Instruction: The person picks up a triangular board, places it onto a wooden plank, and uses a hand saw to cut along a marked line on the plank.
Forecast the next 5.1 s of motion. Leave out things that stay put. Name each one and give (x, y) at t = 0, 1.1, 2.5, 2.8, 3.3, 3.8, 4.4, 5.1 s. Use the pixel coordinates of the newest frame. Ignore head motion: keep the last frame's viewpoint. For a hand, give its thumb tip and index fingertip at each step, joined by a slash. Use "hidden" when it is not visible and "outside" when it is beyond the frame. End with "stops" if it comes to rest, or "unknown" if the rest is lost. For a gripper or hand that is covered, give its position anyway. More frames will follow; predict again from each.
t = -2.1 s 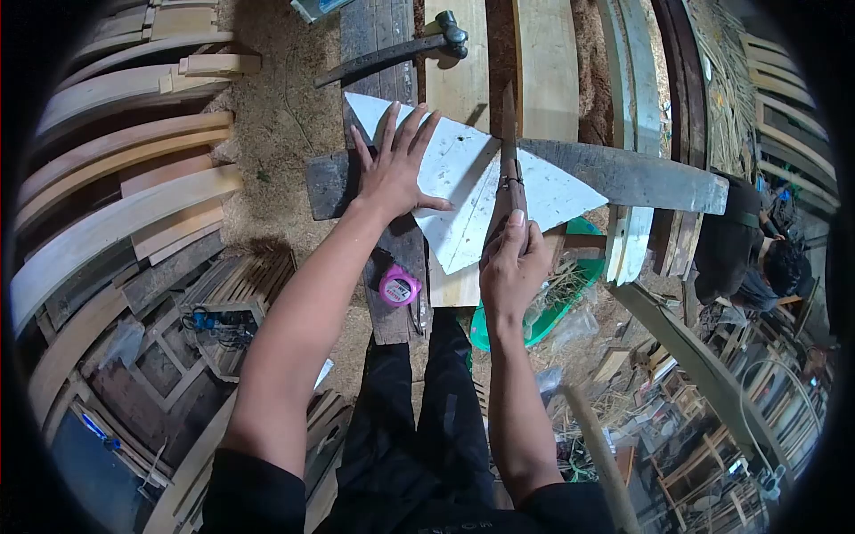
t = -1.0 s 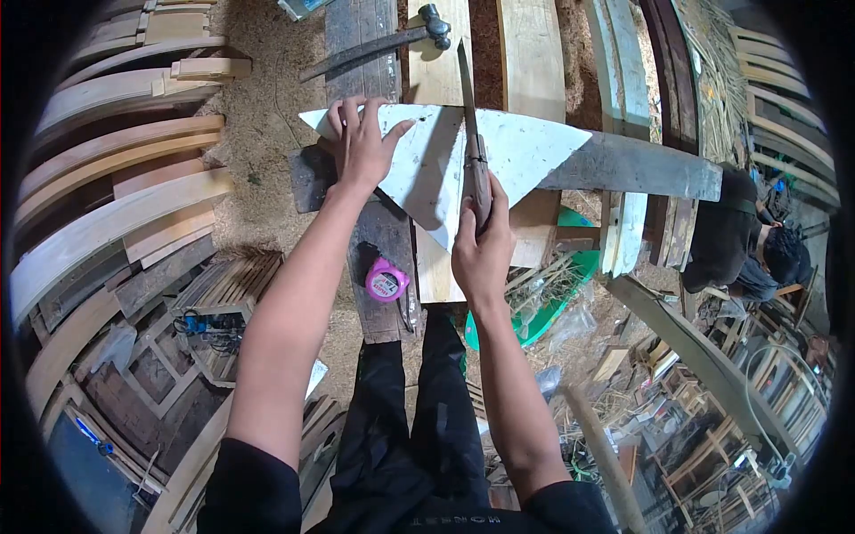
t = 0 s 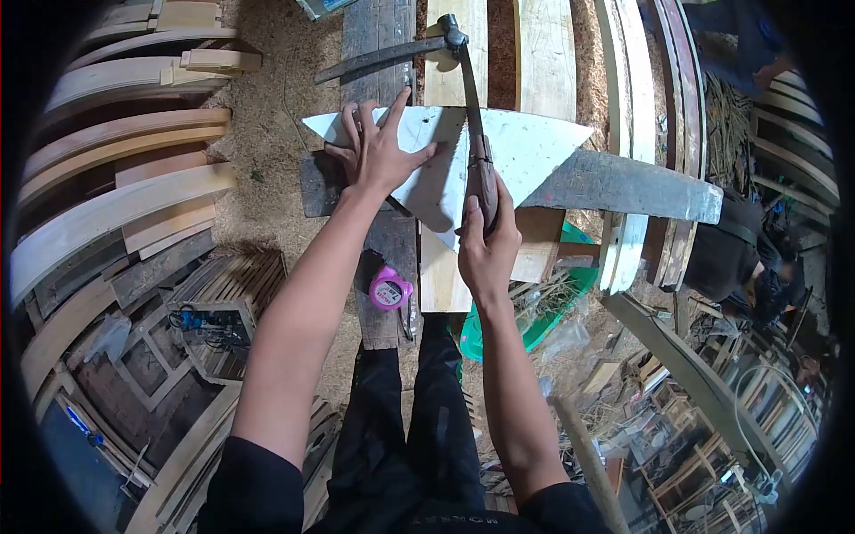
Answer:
hand saw with wooden handle: (480, 147) (494, 175) (495, 190) (493, 181) (490, 184) (488, 149) (488, 158) (484, 140)
left hand: (433, 147)/(410, 91) (425, 130)/(407, 99) (427, 133)/(409, 102) (426, 132)/(408, 102) stops
right hand: (473, 202)/(493, 173) (502, 235)/(511, 203) (506, 238)/(518, 207) (501, 232)/(511, 204) (499, 229)/(511, 198) (500, 193)/(510, 167) (498, 204)/(508, 179) (494, 189)/(503, 166)

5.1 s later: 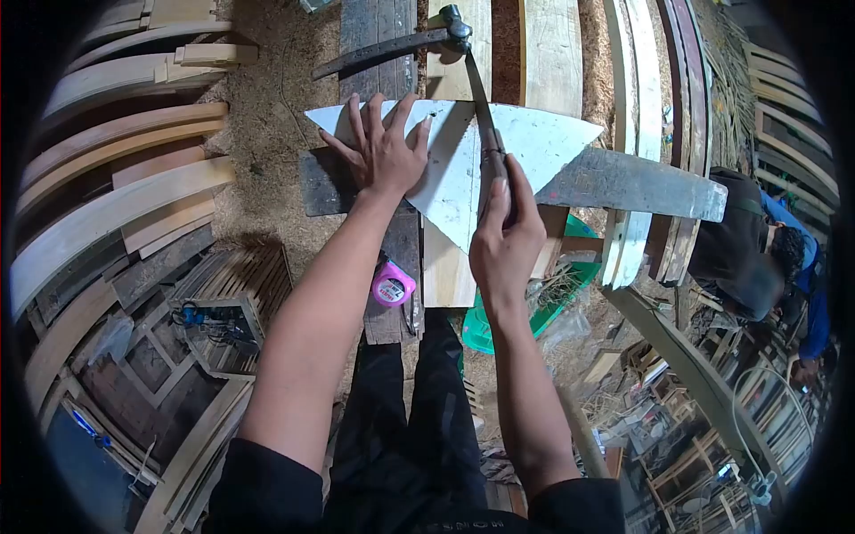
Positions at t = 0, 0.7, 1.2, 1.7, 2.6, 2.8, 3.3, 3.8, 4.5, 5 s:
hand saw with wooden handle: (490, 142) (495, 177) (492, 146) (497, 172) (494, 197) (493, 147) (498, 180) (501, 185) (501, 215) (497, 197)
right hand: (501, 193)/(510, 168) (501, 224)/(515, 195) (499, 199)/(509, 174) (501, 231)/(516, 201) (501, 254)/(515, 225) (501, 201)/(512, 178) (503, 239)/(509, 214) (504, 234)/(516, 210) (509, 275)/(522, 242) (507, 252)/(522, 219)

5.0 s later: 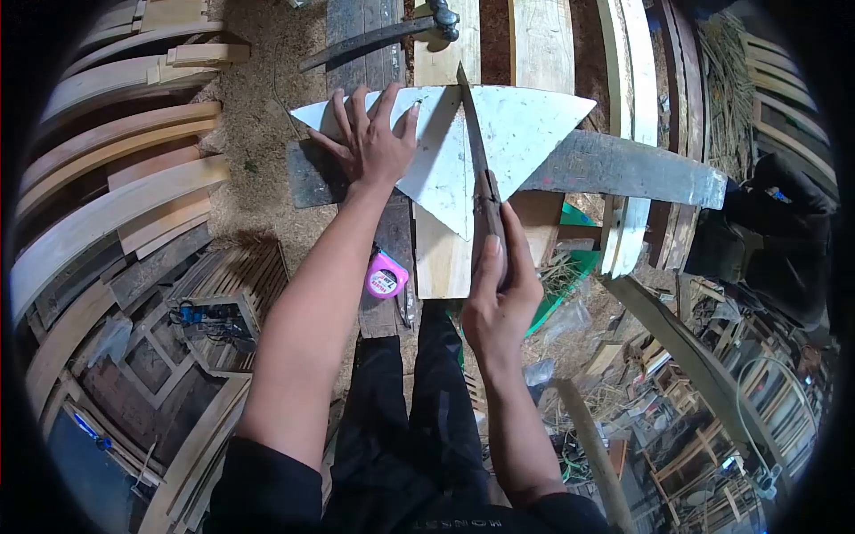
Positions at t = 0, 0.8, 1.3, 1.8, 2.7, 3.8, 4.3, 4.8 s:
white triangular board: (449, 143) (449, 143) (449, 143) (450, 158) (459, 162) (465, 154) stops
hand saw with wooden handle: (484, 178) (486, 189) (483, 157) (489, 133) (524, 195) (516, 147) (505, 134) (505, 138)
left hand: (415, 113)/(397, 86) (415, 112)/(398, 86) (414, 112)/(399, 87) (426, 121)/(412, 94) (379, 117)/(371, 85) (339, 120)/(336, 105) (336, 125)/(332, 112) (334, 131)/(328, 122)
right hand: (496, 234)/(510, 200) (495, 245)/(509, 211) (495, 197)/(507, 169) (501, 162)/(505, 153) (534, 253)/(540, 229) (527, 210)/(538, 179) (506, 204)/(520, 163) (513, 213)/(521, 170)

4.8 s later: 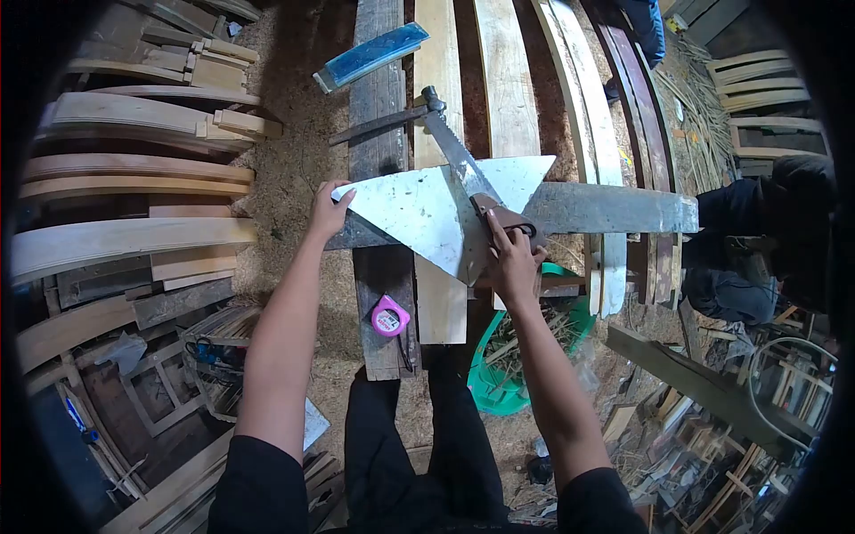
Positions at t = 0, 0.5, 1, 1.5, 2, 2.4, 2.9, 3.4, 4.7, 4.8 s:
white triangular board: (449, 211) (448, 209) (442, 209) (446, 211) (439, 201) (441, 206) (443, 205) (444, 208) (433, 220) (431, 219)
hand saw with wooden handle: (478, 191) (481, 193) (481, 196) (487, 199) (489, 187) (476, 189) (501, 184) (526, 172) (512, 188) (512, 188)
left hand: (353, 191)/(348, 185) (354, 191)/(348, 184) (353, 189)/(350, 186) (350, 190)/(352, 188) (350, 191)/(354, 188) (347, 188)/(349, 183) (345, 177)/(342, 176) (350, 187)/(333, 198) (331, 209)/(321, 209) (326, 207)/(305, 204)
right hand: (491, 252)/(492, 213) (491, 255)/(499, 213) (486, 248)/(523, 220) (486, 248)/(526, 219) (486, 239)/(521, 213) (481, 244)/(497, 218) (504, 234)/(515, 209) (531, 224)/(542, 199) (480, 242)/(477, 248) (477, 244)/(474, 249)

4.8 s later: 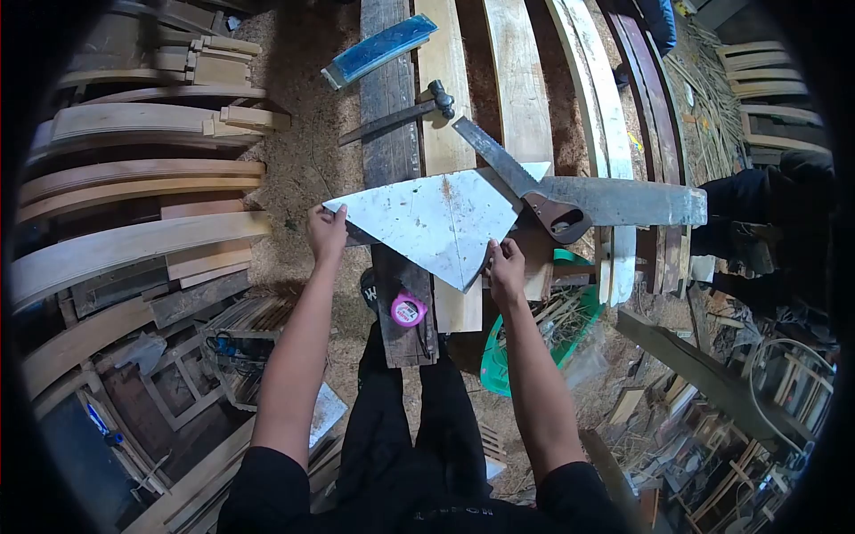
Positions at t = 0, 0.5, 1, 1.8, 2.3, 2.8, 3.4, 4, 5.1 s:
white triangular board: (446, 215) (446, 216) (444, 216) (442, 216) (428, 195) (416, 119) (415, 109) stops
hand saw with wooden handle: (522, 186) (524, 184) (557, 181) (562, 177) (562, 177) (562, 177) (562, 177) (562, 177) (552, 178)
left hand: (343, 206)/(321, 202) (341, 199)/(336, 196) (332, 199)/(331, 197) (327, 199)/(329, 198) (340, 191)/(339, 186) (340, 122)/(338, 119) (350, 107)/(349, 113) (331, 139)/(334, 139) (528, 135)/(525, 140)
right hand: (490, 238)/(488, 243) (573, 222)/(555, 229) (586, 230)/(567, 231) (490, 234)/(485, 240) (484, 213)/(481, 214) (468, 135)/(469, 136) (463, 124)/(467, 130) (502, 157)/(501, 156) (602, 214)/(600, 216)

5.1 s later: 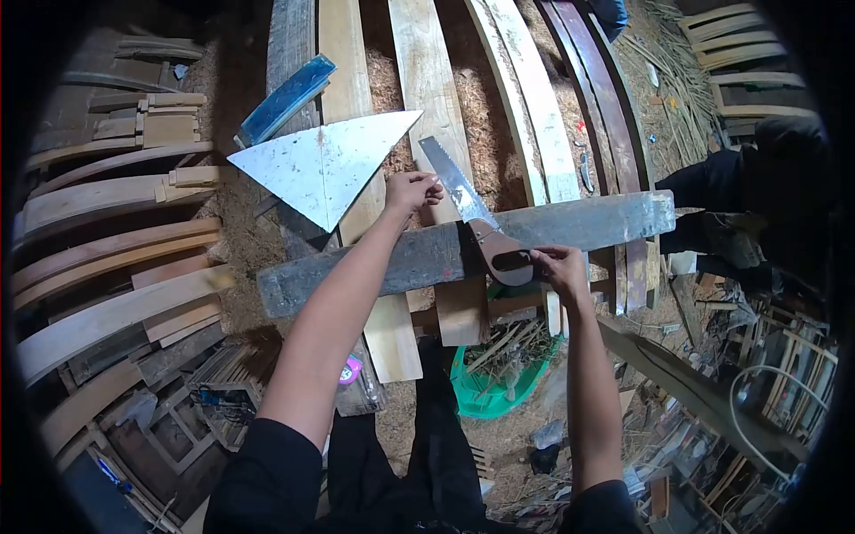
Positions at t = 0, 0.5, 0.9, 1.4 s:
hand saw with wooden handle: (476, 214) (431, 164) (405, 156) (405, 158)
left hand: (436, 174)/(436, 179) (377, 125)/(375, 131) (357, 129)/(351, 136) (318, 188)/(315, 195)
right hand: (531, 251)/(532, 251) (500, 177)/(501, 173) (466, 158)/(471, 156) (513, 202)/(510, 190)

